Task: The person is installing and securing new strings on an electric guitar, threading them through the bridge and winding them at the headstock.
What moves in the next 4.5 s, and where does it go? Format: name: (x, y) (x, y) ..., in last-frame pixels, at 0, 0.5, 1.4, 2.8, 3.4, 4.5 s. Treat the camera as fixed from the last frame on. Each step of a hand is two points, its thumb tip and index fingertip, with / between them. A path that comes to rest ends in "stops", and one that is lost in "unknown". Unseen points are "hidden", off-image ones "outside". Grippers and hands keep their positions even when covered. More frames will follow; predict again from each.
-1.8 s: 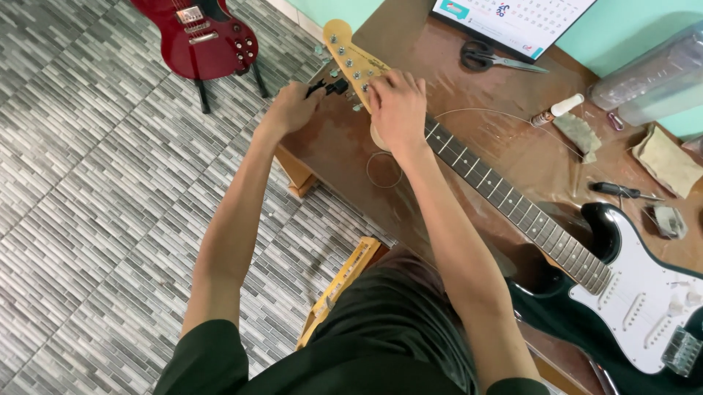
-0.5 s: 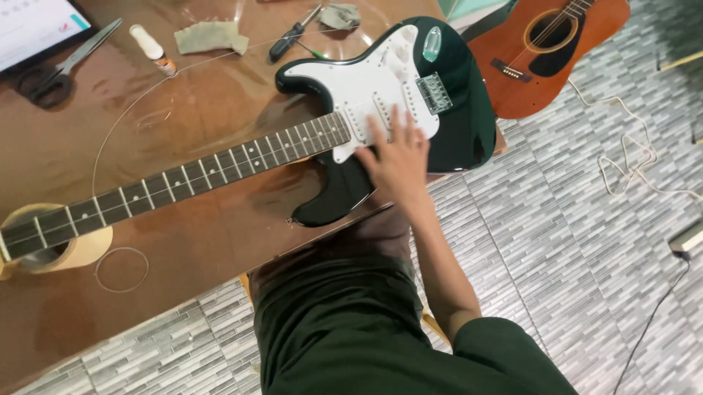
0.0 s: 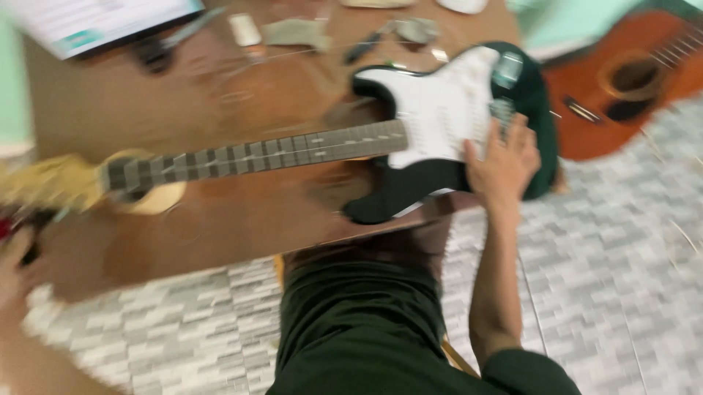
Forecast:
black string winder: hidden outside (246, 184) (279, 192) stops
thin metal guitar string: (181, 227) (181, 227) (175, 231) (262, 300) (283, 316) (292, 255)
right hand: (463, 143)/(490, 124) (282, 250)/(277, 229) (247, 186)/(258, 176) (289, 301)/(283, 286) (328, 319)/(309, 310) (420, 44)/(411, 45)

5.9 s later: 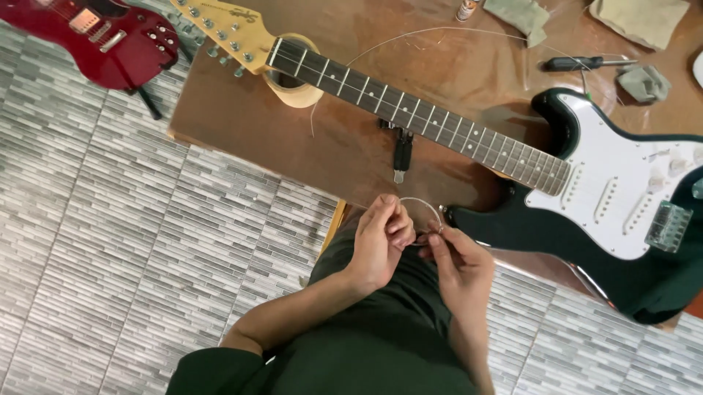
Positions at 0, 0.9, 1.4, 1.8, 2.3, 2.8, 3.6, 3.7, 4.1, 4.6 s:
thin metal guitar string: (418, 221) (441, 294) (452, 310) (457, 280) (458, 281) (464, 274) (448, 262) (431, 257) (438, 258) (425, 286)
left hand: (394, 199)/(394, 212) (414, 262)/(426, 287) (431, 300)/(456, 306) (452, 280)/(442, 259) (446, 278)/(454, 275) (458, 264)/(488, 259) (435, 244)/(438, 279) (421, 228)/(430, 267) (401, 214)/(392, 243) (407, 271)/(410, 280)
right hand: (435, 235)/(433, 227) (472, 295)/(467, 282) (511, 317)/(459, 296) (478, 286)/(454, 279) (485, 271)/(466, 272) (475, 273)/(453, 286) (476, 270)/(469, 260) (468, 271)/(465, 262) (518, 288)/(502, 288) (498, 359)/(491, 339)

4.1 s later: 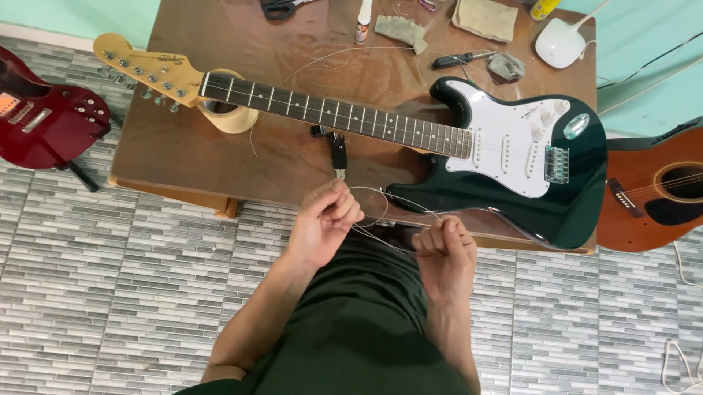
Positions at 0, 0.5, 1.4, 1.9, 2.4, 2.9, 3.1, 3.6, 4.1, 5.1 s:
thin metal guitar string: (379, 214) (372, 237) (406, 218) (393, 213) (374, 212) (361, 229) (366, 244) (364, 256) (376, 242) (380, 239)
left hand: (337, 180)/(336, 209) (351, 221)/(357, 232) (369, 216)/(364, 203) (370, 213)/(372, 198) (359, 206)/(359, 195) (360, 201)/(366, 215) (371, 214)/(371, 231) (371, 227)/(370, 257) (355, 239)/(380, 232) (372, 253)/(378, 248)
right hand: (451, 223)/(439, 228) (449, 282)/(440, 270) (432, 228)/(415, 223) (407, 223)/(393, 220) (390, 223)/(378, 217) (379, 236)/(388, 214) (372, 241)/(370, 227) (376, 240)/(370, 255) (389, 222)/(378, 228) (387, 232)/(379, 234)

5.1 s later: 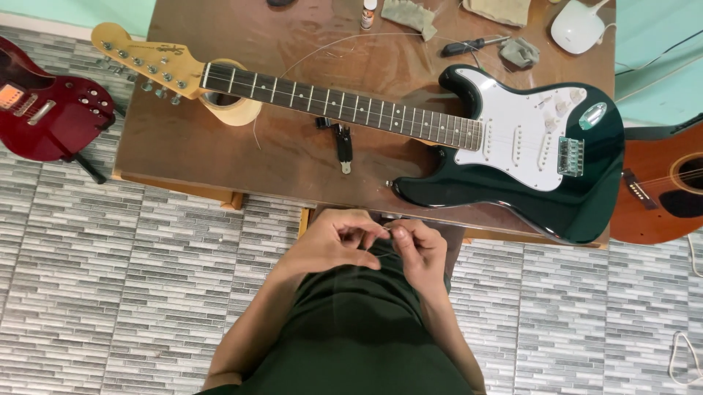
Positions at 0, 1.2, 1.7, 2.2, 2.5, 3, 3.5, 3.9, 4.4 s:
thin metal guitar string: (387, 233) (381, 266) (489, 241) (506, 218) (538, 197) (602, 154) stops
left hand: (379, 247)/(385, 242) (294, 206)/(308, 229) (483, 232)/(487, 203) (500, 212)/(493, 215) (539, 192)/(534, 193) (513, 179)/(517, 178) stops
right hand: (394, 225)/(386, 228) (687, 277)/(695, 253) (537, 239)/(524, 222) (521, 223)/(513, 212) (566, 200)/(559, 192) (599, 170)/(598, 166) (599, 168)/(598, 164) (596, 171)/(595, 167) (594, 171)/(594, 168)

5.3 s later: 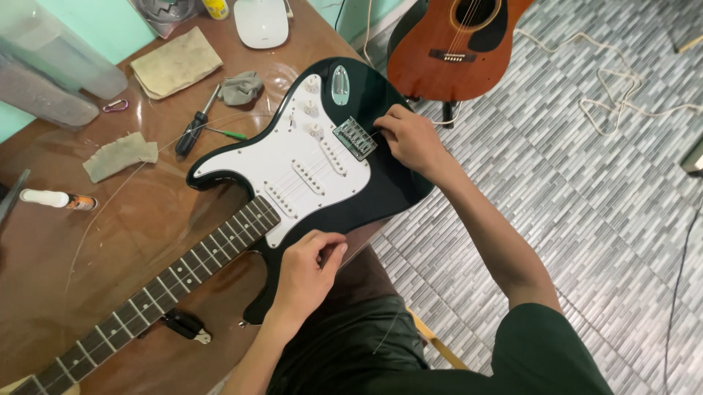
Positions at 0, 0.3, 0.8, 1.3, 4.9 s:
thin metal guitar string: (376, 132) (370, 137) (367, 137) (363, 138) (230, 236)
left hand: (344, 246)/(344, 240) (340, 169)/(343, 162) (350, 149)/(352, 143) (351, 148)/(353, 147) unknown
right hand: (384, 129)/(375, 127) (383, 134)/(375, 133) (383, 133)/(375, 133) (376, 134)/(366, 135) (370, 136)/(369, 121)

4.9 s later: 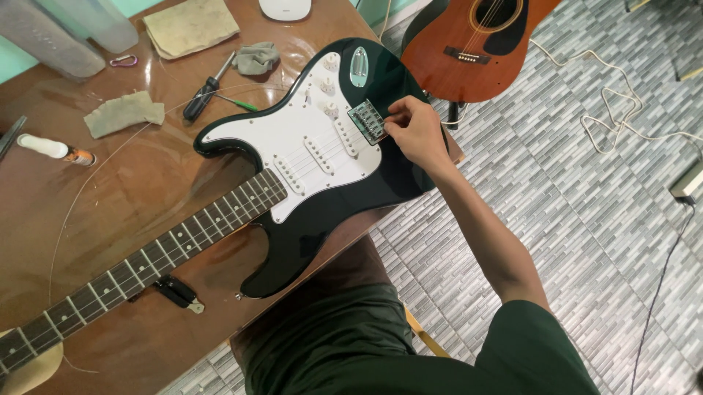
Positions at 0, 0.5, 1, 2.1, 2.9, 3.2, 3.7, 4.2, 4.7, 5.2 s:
thin metal guitar string: (236, 214) (224, 222) (176, 250) (84, 316) (70, 331) (66, 333) (65, 334) (61, 337) (69, 327) (83, 322)
right hand: (388, 127)/(388, 112) (380, 129)/(377, 121) (365, 145)/(357, 138) outside outside outside outside outside outside outside

